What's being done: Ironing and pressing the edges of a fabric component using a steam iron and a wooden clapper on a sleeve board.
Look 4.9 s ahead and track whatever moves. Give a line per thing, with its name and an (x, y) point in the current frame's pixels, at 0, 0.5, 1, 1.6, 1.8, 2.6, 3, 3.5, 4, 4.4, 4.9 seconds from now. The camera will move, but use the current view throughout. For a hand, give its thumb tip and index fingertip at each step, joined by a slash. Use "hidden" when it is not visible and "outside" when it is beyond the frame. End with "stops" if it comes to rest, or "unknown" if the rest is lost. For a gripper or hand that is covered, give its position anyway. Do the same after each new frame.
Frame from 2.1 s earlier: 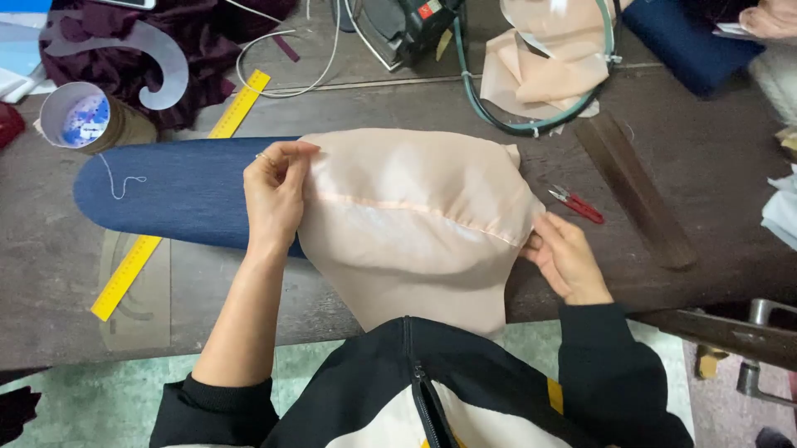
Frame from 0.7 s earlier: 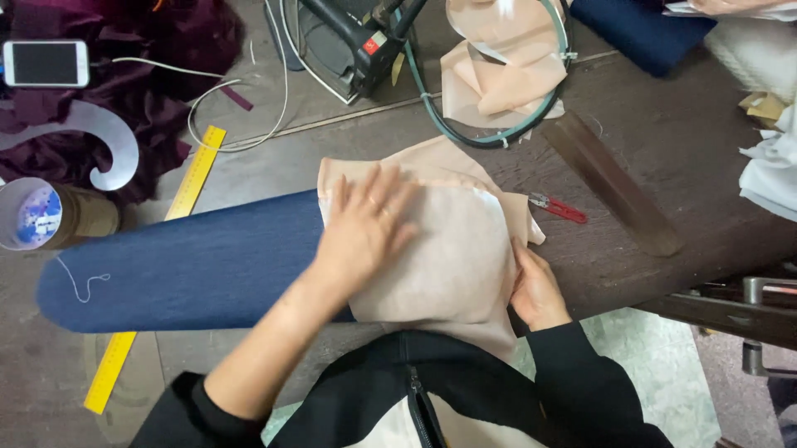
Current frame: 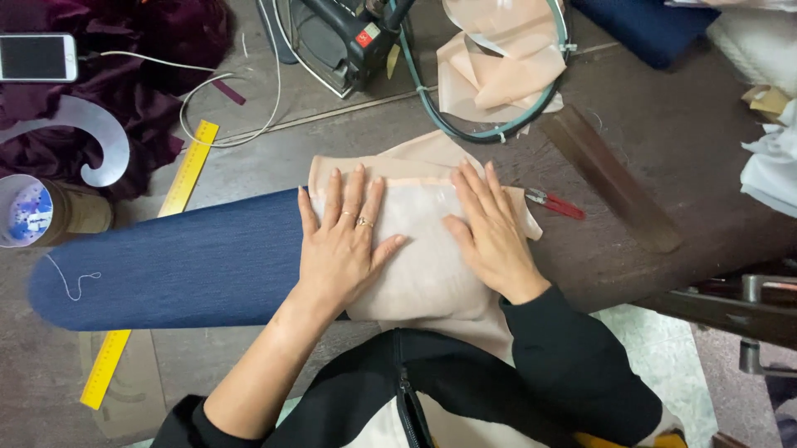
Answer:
steam iron with red knob: (342, 40) (342, 40) (336, 34) (546, 144) (513, 184) (610, 236) (524, 194) (438, 197) (579, 221) (404, 59) (325, 33)
left hand: (406, 238)/(380, 180) (400, 237)/(375, 178) (368, 220)/(348, 191) (369, 222)/(353, 196) (368, 224)/(352, 194) (363, 227)/(351, 197) (310, 232)/(308, 211) (302, 230)/(304, 208) (304, 228)/(302, 204) (304, 232)/(296, 202) (308, 231)/(298, 198)
right hand: (448, 220)/(455, 175) (439, 92)/(436, 54) outside/(307, 7) (533, 103)/(546, 118) (485, 168)/(535, 170) (608, 189)/(677, 231) (508, 173)/(560, 179) (403, 183)/(468, 167) (570, 175)/(642, 211) (368, 16)/(418, 45) (299, 1)/outside

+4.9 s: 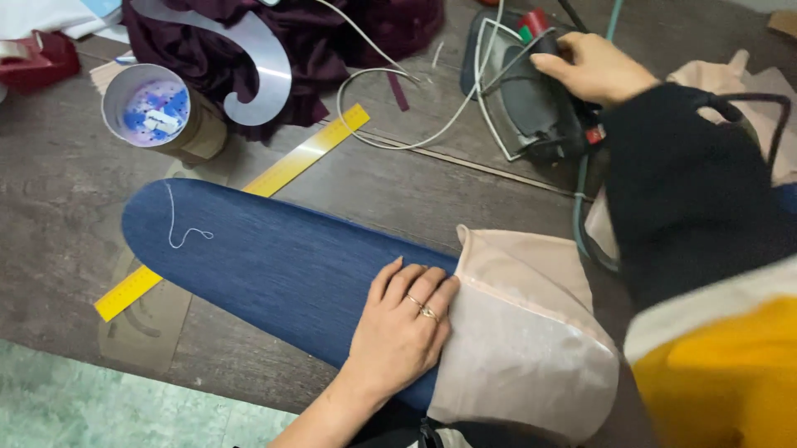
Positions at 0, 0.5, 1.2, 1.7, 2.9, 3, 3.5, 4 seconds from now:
peach satin fabric piece with curved seam: (526, 336) (526, 336) (526, 336) (526, 336) (504, 330) (502, 329) (484, 334) (484, 334)
steam iron with red knob: (533, 97) (549, 130) stops
dark wooden clapper: hidden (698, 347) (616, 330) (592, 343) (707, 387) stops
red thread snips: (644, 383) (644, 383) hidden hidden (632, 360) (635, 365) (671, 380) (635, 388)
left hand: (446, 315)/(456, 280) (452, 308)/(464, 286) (436, 313)/(452, 283) (439, 312)/(465, 292) (497, 338)/(532, 320) (521, 353)/(553, 334) (548, 358)/(575, 338) (549, 355)/(574, 335)
right hand: (534, 58)/(550, 59) (673, 358)/(725, 349) (613, 368)/(649, 305) (591, 379)/(611, 321) (622, 373)/(638, 347) (626, 380)/(645, 352) (668, 386)/(666, 352) (627, 383)/(637, 358)

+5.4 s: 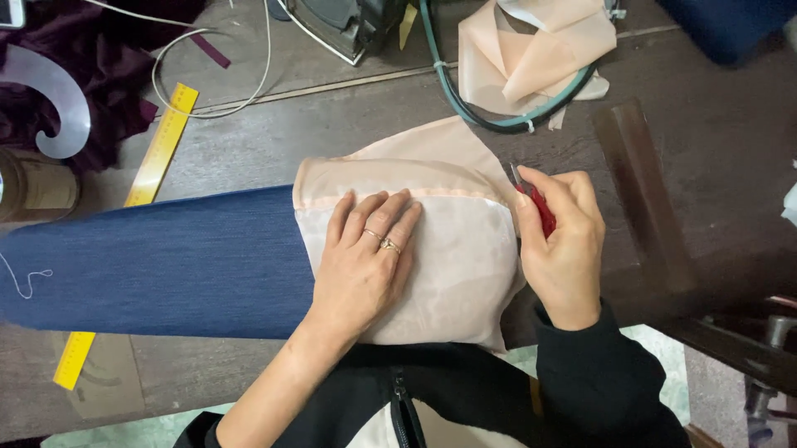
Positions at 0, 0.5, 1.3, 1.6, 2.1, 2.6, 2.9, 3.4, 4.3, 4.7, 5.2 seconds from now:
red thread snips: (536, 203) (373, 223) (332, 213) (334, 207) (315, 186) (336, 170) (453, 105) (500, 40) (564, 146) (577, 168) (579, 182)
left hand: (406, 241)/(419, 206) (293, 247)/(295, 226) (294, 251)/(293, 223) (295, 251)/(295, 227) (297, 244)/(299, 223) (296, 245)/(298, 215) (292, 247)/(295, 215) (291, 250)/(297, 221) (281, 245)/(289, 225) (353, 247)/(339, 200) (452, 261)/(444, 197)
right hand: (523, 197)/(520, 169) (362, 227)/(351, 196) (323, 217)/(317, 191) (313, 215)/(314, 183) (305, 196)/(312, 189) (324, 184)/(336, 176) (437, 116)/(457, 114) (459, 53)/(485, 90) (650, 97)/(667, 111) (569, 180)/(589, 159) (529, 218)/(525, 247)

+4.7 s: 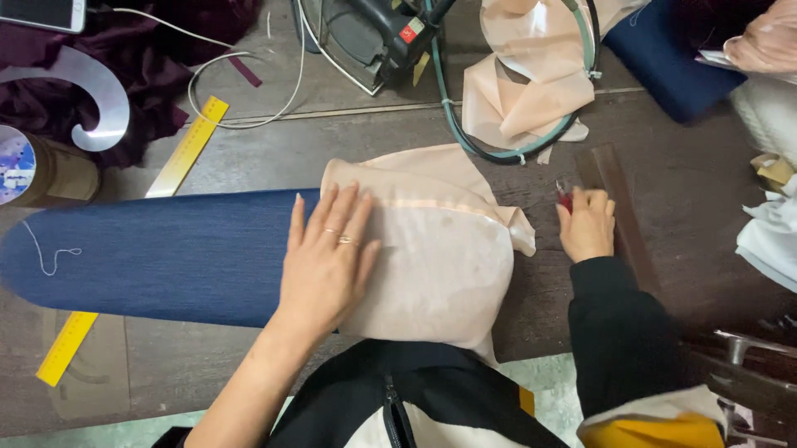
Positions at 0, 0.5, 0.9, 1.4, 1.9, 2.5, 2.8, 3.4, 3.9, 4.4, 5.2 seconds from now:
steam iron with red knob: (371, 37) (371, 37) (371, 37) (371, 37) (358, 24) (440, 107) (434, 188) (490, 201) (480, 202) (558, 238) (427, 65)
left hand: (377, 242)/(371, 198) (462, 263)/(457, 206) (405, 245)/(393, 187) (367, 230)/(347, 180) (332, 223)/(328, 201) (307, 224)/(300, 221) (298, 233)/(294, 225) (328, 243)/(305, 245) (325, 231)/(332, 201) (320, 225)/(329, 202) (327, 238)/(324, 197)
right hand: (559, 209)/(576, 191) (525, 237)/(521, 264) (458, 229)/(456, 185) (504, 163)/(495, 129) outside/(341, 6) (445, 72)/(505, 97) (430, 175)/(470, 166) (478, 187)/(523, 190) (470, 192)/(493, 187) (551, 203)/(616, 236) (401, 20)/(437, 51)

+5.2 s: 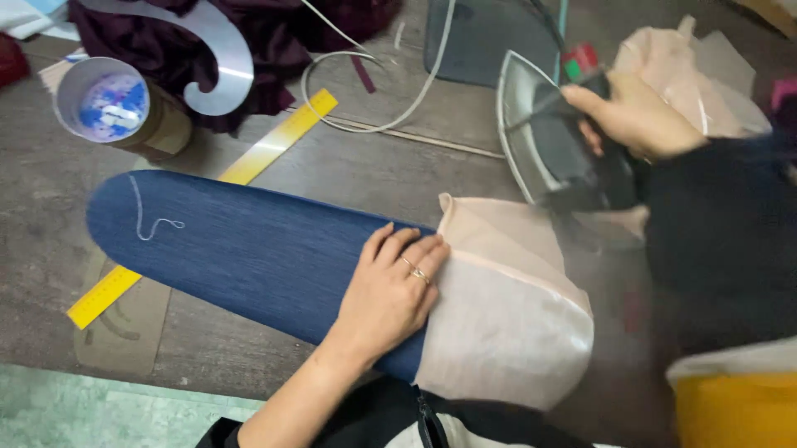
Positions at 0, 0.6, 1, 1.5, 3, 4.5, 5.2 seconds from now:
peach satin fabric piece with curved seam: (504, 305) (504, 305) (504, 305) (504, 305) (503, 308) (468, 309) (469, 298)
steam iron with red knob: (567, 137) (507, 88) stops
dark wooden clapper: hidden hidden (675, 313) (637, 267) (661, 304) (661, 333) (661, 333)
left hand: (434, 285)/(447, 247) (435, 282)/(448, 244) (440, 273)/(456, 254) (429, 273)/(451, 249) (479, 226)/(440, 245) (350, 157)/(335, 172) (402, 203)/(404, 187)
right hand: (563, 89)/(588, 131) (647, 117)/(639, 102) (655, 324)/(707, 311) (629, 318)/(665, 264) (648, 326)/(687, 312) (590, 283)/(578, 281) (597, 313)/(583, 306)

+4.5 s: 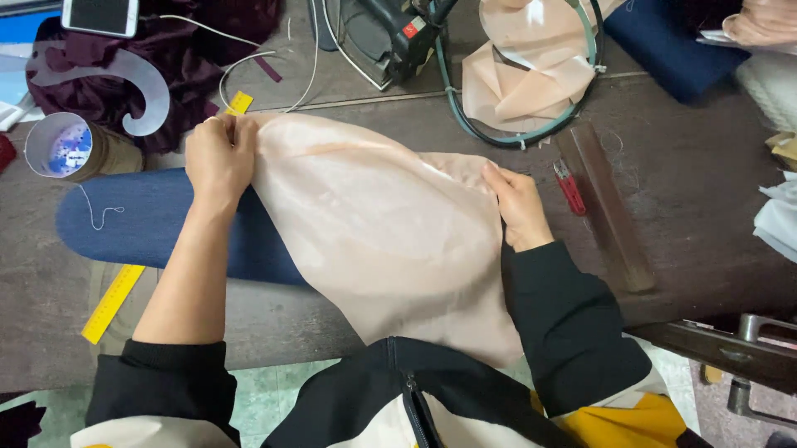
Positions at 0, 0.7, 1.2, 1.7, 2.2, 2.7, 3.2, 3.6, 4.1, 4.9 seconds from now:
peach satin fabric piece with curved seam: (398, 230) (400, 222) (399, 219) (403, 219) (394, 215) (398, 210) (404, 202) (408, 197) (419, 193) (412, 191)
left hand: (247, 124)/(242, 143) (294, 145)/(293, 132) (297, 109)/(305, 99) (324, 307)/(312, 309) (283, 269)/(295, 284) (301, 304)/(292, 334) (280, 328)/(262, 333) (475, 218)/(480, 166) (480, 221)/(480, 166) (449, 199)/(441, 150)
right hand: (484, 164)/(478, 168) (512, 194)/(504, 196) (524, 175)/(513, 178) (516, 202)/(499, 202) (505, 221)/(501, 233) (535, 187)/(533, 193) (456, 210)/(462, 163) (518, 191)/(525, 152) (494, 220)/(506, 176) (514, 201)/(529, 149)

